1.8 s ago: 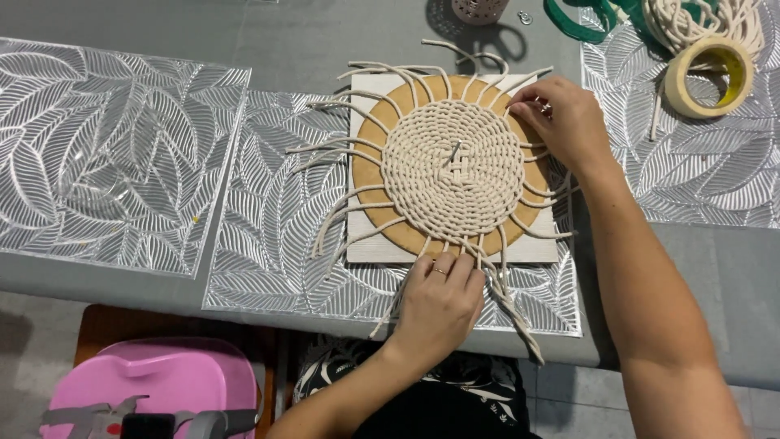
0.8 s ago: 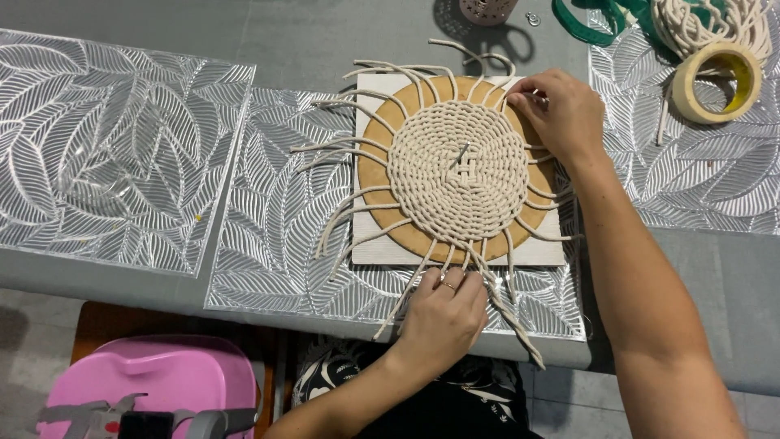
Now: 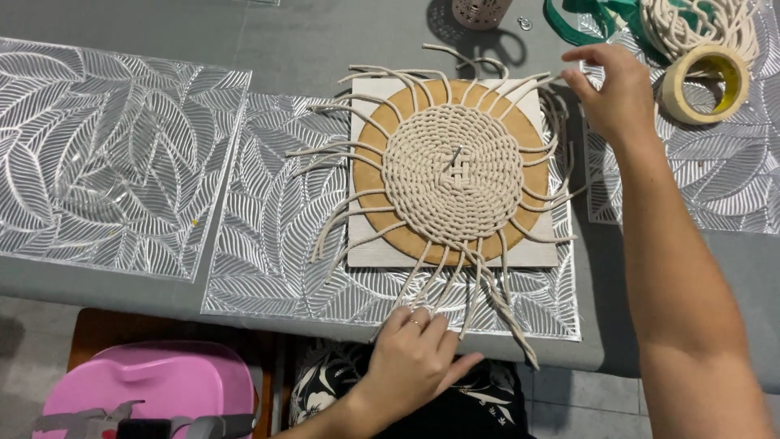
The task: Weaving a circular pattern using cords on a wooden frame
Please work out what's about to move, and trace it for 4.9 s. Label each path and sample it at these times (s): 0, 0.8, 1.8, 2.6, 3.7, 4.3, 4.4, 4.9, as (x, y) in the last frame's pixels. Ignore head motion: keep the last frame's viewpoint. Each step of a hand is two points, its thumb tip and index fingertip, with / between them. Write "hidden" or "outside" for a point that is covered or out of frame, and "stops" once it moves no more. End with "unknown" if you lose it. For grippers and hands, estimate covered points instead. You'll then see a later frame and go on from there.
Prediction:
left hand: (481, 354)/(442, 341) (401, 172)/(400, 124) (383, 145)/(388, 129) (380, 157)/(375, 152) (376, 139)/(365, 134) (383, 122)/(381, 113) (390, 116)/(397, 105) (374, 121)/(370, 121)
right hand: (565, 72)/(566, 62) (529, 145)/(524, 136) (530, 151)/(535, 142) stops

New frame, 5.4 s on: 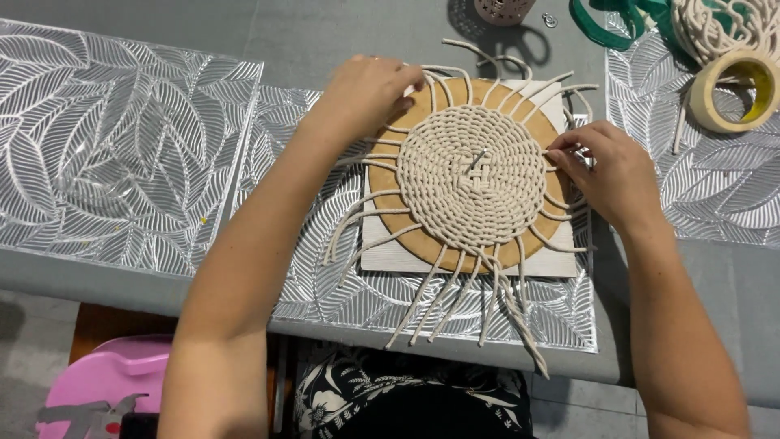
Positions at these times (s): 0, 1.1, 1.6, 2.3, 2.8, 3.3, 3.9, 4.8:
left hand: (412, 100)/(416, 94) (402, 107)/(389, 109) (395, 111)/(381, 111) (426, 112)/(442, 91) (458, 162)/(476, 119) (449, 212)/(472, 163) (420, 199)/(436, 171) (406, 135)/(392, 133)
right hand: (552, 155)/(556, 148) (552, 158)/(559, 149) (557, 156)/(565, 153) (546, 134)/(535, 111) (482, 175)/(480, 123) (478, 232)/(476, 169) (534, 213)/(518, 189) (547, 172)/(550, 161)

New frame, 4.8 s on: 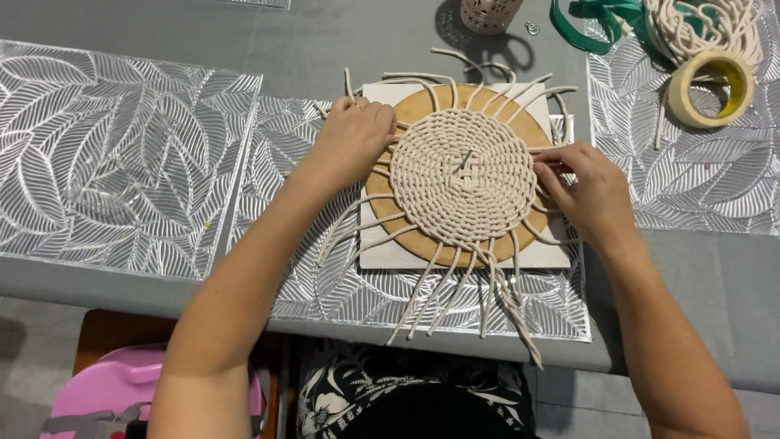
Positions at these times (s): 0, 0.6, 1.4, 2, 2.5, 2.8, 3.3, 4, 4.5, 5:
left hand: (400, 138)/(387, 136) (386, 131)/(378, 128) (392, 136)/(386, 124) (386, 134)/(375, 128) (369, 126)/(363, 119) (312, 121)/(309, 124) (384, 154)/(378, 147) (386, 151)/(377, 152) (378, 149)/(370, 150) (355, 149)/(351, 149)
right hand: (535, 168)/(538, 158) (543, 167)/(548, 162) (542, 168)/(548, 160) (544, 168)/(551, 161) (564, 159)/(568, 152) (597, 164)/(592, 147) (536, 194)/(539, 189) (544, 179)/(549, 174) (550, 178)/(557, 175) (573, 176)/(569, 165)

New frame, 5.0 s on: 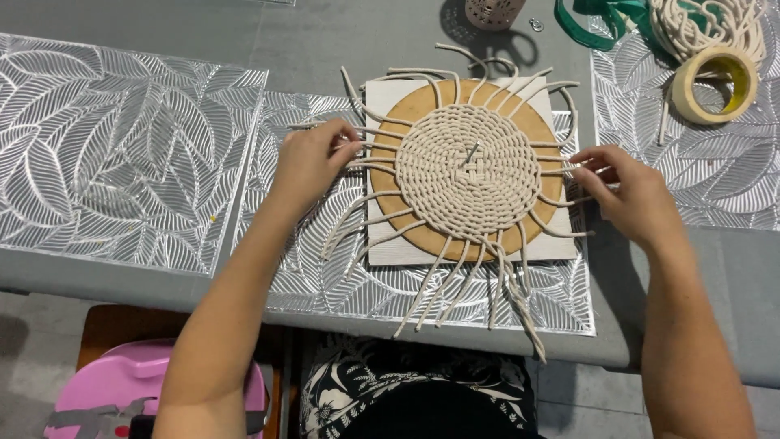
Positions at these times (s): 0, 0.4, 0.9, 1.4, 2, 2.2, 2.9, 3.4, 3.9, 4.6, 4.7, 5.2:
left hand: (361, 146)/(357, 146) (350, 153)/(345, 140) (385, 168)/(378, 162) (376, 158)/(368, 157) (353, 152)/(347, 153) (328, 152)/(324, 156) (392, 177)/(380, 175) (377, 178)/(367, 177) (339, 181)/(336, 173) (385, 194)/(381, 189) (380, 194)/(374, 192) (369, 191)/(364, 193)
right hand: (579, 173)/(574, 163) (566, 199)/(566, 186) (553, 194)/(551, 185) (557, 192)/(564, 189) (587, 189)/(586, 175) (606, 191)/(596, 179) (544, 213)/(548, 203) (559, 205)/(563, 198) (596, 212)/(600, 197) (540, 223)/(541, 215) (545, 225)/(546, 217) (553, 223)/(558, 215)

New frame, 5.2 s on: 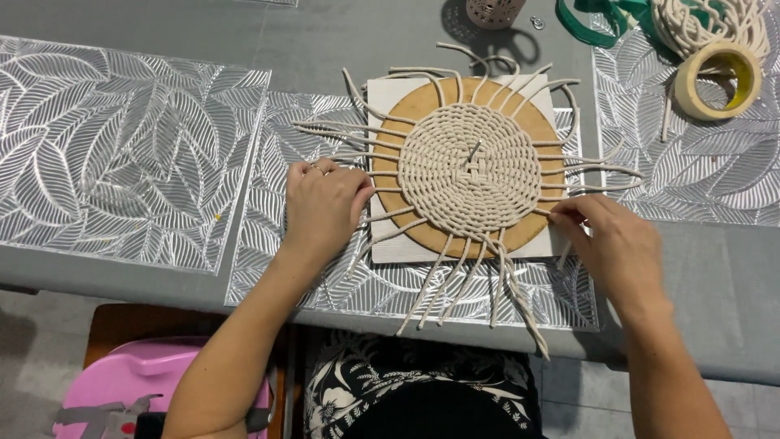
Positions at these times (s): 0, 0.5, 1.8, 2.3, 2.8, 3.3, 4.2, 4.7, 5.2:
left hand: (371, 188)/(366, 190) (354, 194)/(350, 191) (391, 225)/(375, 213) (389, 224)/(384, 219) (385, 245)/(380, 240) (390, 245)/(381, 235) (399, 230)/(390, 216) (472, 235)/(463, 178) (488, 224)/(471, 144)
right hand: (555, 218)/(560, 210) (572, 228)/(573, 216) (517, 114)/(516, 108) (519, 111)/(519, 107) (527, 106)/(528, 104) (524, 112)/(526, 108) (496, 219)/(480, 171) (494, 226)/(468, 188) (480, 216)/(476, 148)

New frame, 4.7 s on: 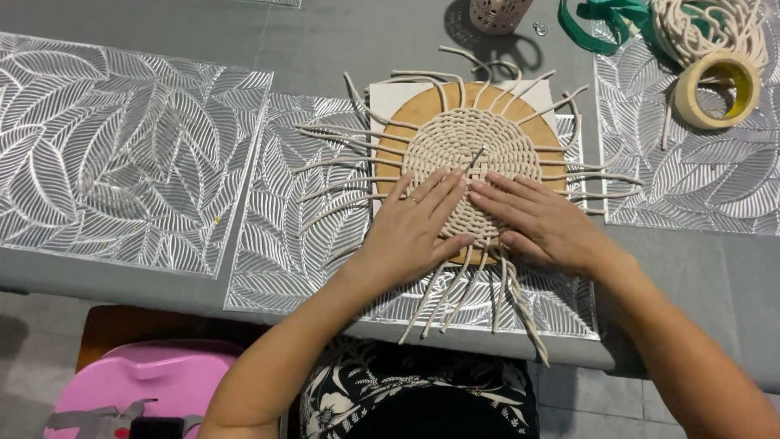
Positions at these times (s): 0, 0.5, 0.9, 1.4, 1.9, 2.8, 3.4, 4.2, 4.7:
left hand: (474, 243)/(465, 186) (490, 232)/(474, 152) (424, 222)/(417, 193) (485, 267)/(484, 255) (504, 260)/(513, 261) (475, 208)/(470, 155) (462, 237)/(472, 182) (477, 240)/(459, 178) (470, 240)/(462, 177)
right hand: (496, 235)/(470, 196) (482, 224)/(478, 156) (538, 226)/(543, 192) (503, 286)/(511, 262) (515, 273)/(513, 253) (477, 215)/(478, 157) (494, 236)/(476, 186) (501, 229)/(486, 185) (495, 223)/(473, 182)

